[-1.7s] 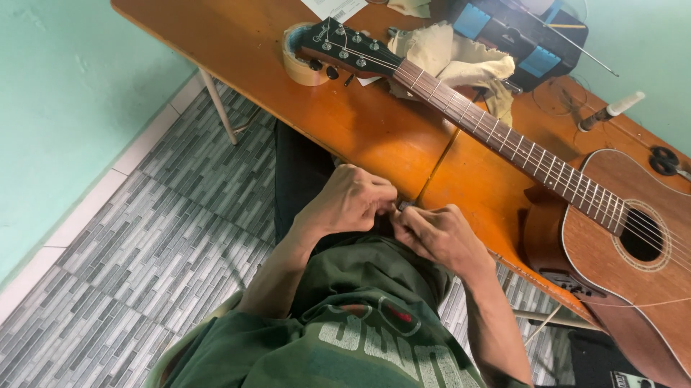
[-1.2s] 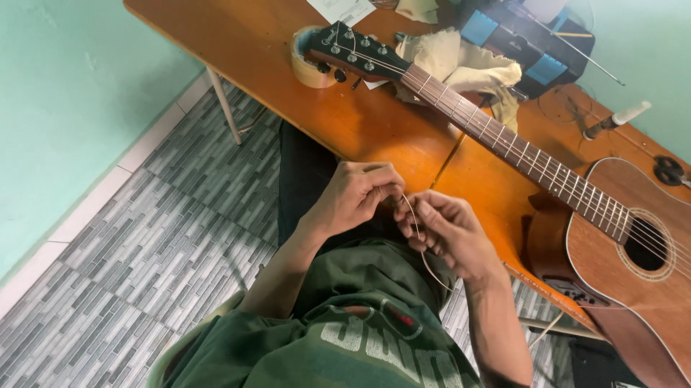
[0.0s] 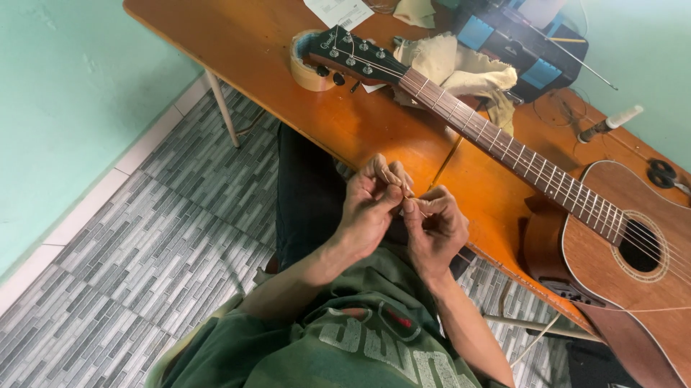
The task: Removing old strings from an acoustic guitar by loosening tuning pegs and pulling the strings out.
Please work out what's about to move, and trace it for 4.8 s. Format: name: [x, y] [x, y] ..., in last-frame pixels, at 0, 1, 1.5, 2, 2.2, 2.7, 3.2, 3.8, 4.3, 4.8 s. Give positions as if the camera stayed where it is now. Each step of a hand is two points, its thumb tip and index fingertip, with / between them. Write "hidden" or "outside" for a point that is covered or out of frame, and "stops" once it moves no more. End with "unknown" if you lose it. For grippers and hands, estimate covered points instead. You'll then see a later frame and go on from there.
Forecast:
loose bronze guitar string: [588, 306] [586, 304] [414, 185] [414, 190] [420, 211] [423, 240] [429, 291] [436, 289] [431, 265] [439, 283]
left hand: [401, 185]/[393, 186] [403, 205]/[391, 206] [423, 185]/[429, 174] [421, 184]/[438, 168] [414, 184]/[430, 179] [424, 184]/[444, 187] [435, 226]/[446, 240] [439, 214]/[448, 213] stops
right hand: [408, 197]/[412, 207] [411, 206]/[416, 218] [420, 191]/[425, 192] [414, 196]/[420, 203] [411, 200]/[416, 207] [422, 200]/[429, 195] [441, 222]/[436, 210] [450, 199]/[459, 194] [449, 201]/[460, 202] [447, 203]/[459, 209]

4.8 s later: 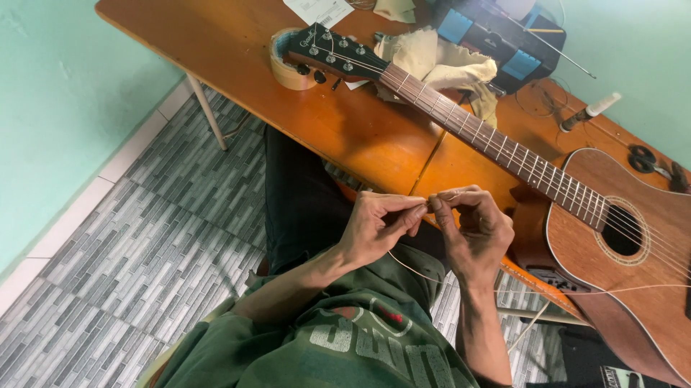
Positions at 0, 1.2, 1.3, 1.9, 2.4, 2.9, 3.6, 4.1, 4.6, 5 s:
loose bronze guitar string: [426, 277] [407, 222] [412, 242] [427, 286] [427, 273] [423, 272] [417, 276] [421, 295] [419, 285] [417, 272]
left hand: [424, 208]/[435, 207] [415, 187]/[424, 186] [416, 190]/[429, 190] [424, 212]/[437, 213] [428, 224]/[436, 235] [426, 228]/[435, 241] [427, 224]/[431, 240] [429, 221]/[432, 239] [429, 222]/[435, 238] [431, 222]/[438, 241]
right hand: [431, 197]/[443, 202] [442, 195]/[446, 179] [436, 196]/[440, 175] [451, 194]/[457, 165] [428, 221]/[438, 211] [424, 226]/[435, 225] [426, 215]/[438, 220] [430, 213]/[435, 213] [427, 220]/[432, 215] [443, 216]/[451, 214]

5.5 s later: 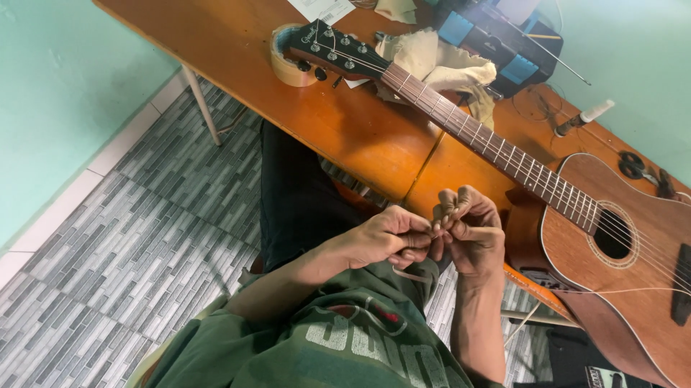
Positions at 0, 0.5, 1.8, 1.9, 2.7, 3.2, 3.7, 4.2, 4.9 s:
loose bronze guitar string: [417, 278] [418, 273] [428, 295] [428, 294] [428, 292] [427, 289] [425, 286] [424, 284] [436, 285]
left hand: [433, 237]/[437, 253] [436, 244]/[431, 260] [446, 227]/[453, 234] [444, 228]/[453, 230] [447, 242]/[459, 237] [443, 240]/[456, 232] [445, 243]/[458, 235] [444, 240]/[458, 234] [441, 231]/[453, 232]
right hand: [450, 222]/[457, 219] [449, 225]/[456, 222] [453, 218]/[465, 219] [453, 217]/[463, 219] [457, 232]/[469, 232] [452, 224]/[466, 229] [454, 227]/[469, 233] [454, 220]/[469, 233] [484, 219]/[467, 196]

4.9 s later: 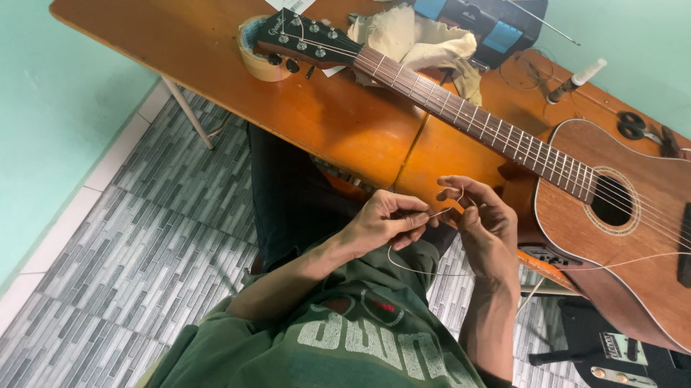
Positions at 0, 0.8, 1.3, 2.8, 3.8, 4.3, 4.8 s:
loose bronze guitar string: [425, 273] [400, 265] [408, 271] [570, 261] [415, 272] [410, 268] [417, 286]
left hand: [426, 217]/[439, 217] [426, 211]/[433, 214] [427, 210]/[428, 217] [420, 202]/[414, 211] [419, 196]/[426, 199] [423, 204]/[427, 198] [421, 210]/[415, 203]
right hand: [466, 202]/[450, 179] [436, 202]/[442, 203] [450, 198]/[445, 208] [438, 198]/[424, 198] [423, 196]/[426, 183] [415, 200]/[426, 190] [427, 193]/[424, 196]

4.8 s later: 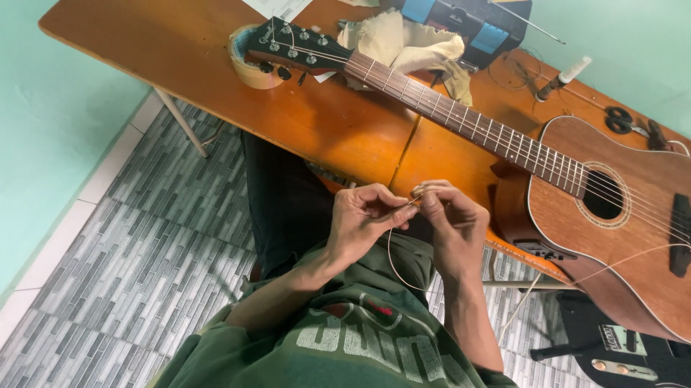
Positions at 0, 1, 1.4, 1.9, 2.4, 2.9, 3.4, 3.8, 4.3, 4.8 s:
loose bronze guitar string: [415, 287] [412, 291] [412, 285] [415, 289] [415, 299] [415, 295] [415, 293] [417, 297] stops
left hand: [416, 211]/[410, 204] [409, 226]/[416, 233] [411, 226]/[420, 232] [406, 226]/[423, 224] [416, 225]/[426, 229] [414, 231]/[431, 226] [419, 244]/[434, 242] [420, 237]/[434, 241] [416, 229]/[440, 235] [418, 231]/[434, 233]
right hand: [421, 194]/[418, 197] [426, 200]/[418, 208] [425, 202]/[417, 210] [421, 204]/[411, 212] [428, 200]/[421, 206] [425, 207]/[419, 219] [432, 220]/[427, 230] [433, 218]/[426, 228] [435, 209]/[430, 217] [435, 211]/[427, 220]

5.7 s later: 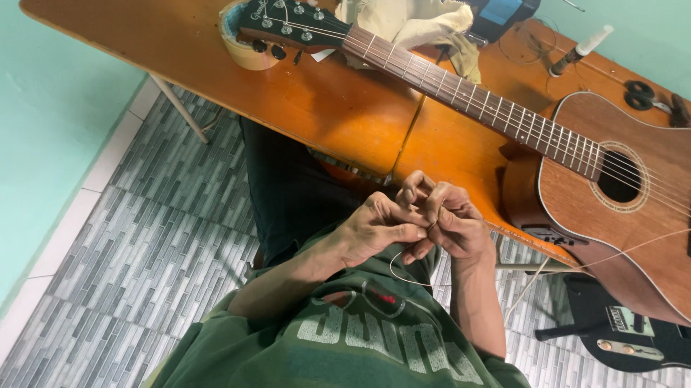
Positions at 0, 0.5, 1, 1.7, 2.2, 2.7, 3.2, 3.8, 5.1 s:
loose bronze guitar string: [418, 282] [419, 282] [422, 290] [421, 291] [421, 291] [409, 268] [414, 263] [392, 190] [386, 222]
left hand: [423, 234]/[439, 227] [423, 224]/[441, 214] [424, 212]/[445, 212] [423, 209]/[435, 210] [423, 210]/[437, 216] [420, 202]/[426, 225] [419, 196]/[423, 216] [388, 192]/[389, 213] [394, 182]/[382, 192]
right hand: [440, 210]/[434, 219] [441, 202]/[433, 212] [442, 192]/[434, 198] [446, 195]/[440, 192] [439, 191]/[434, 198] [432, 194]/[426, 203] [436, 190]/[430, 196] [475, 161]/[467, 151] [396, 185]/[395, 194]

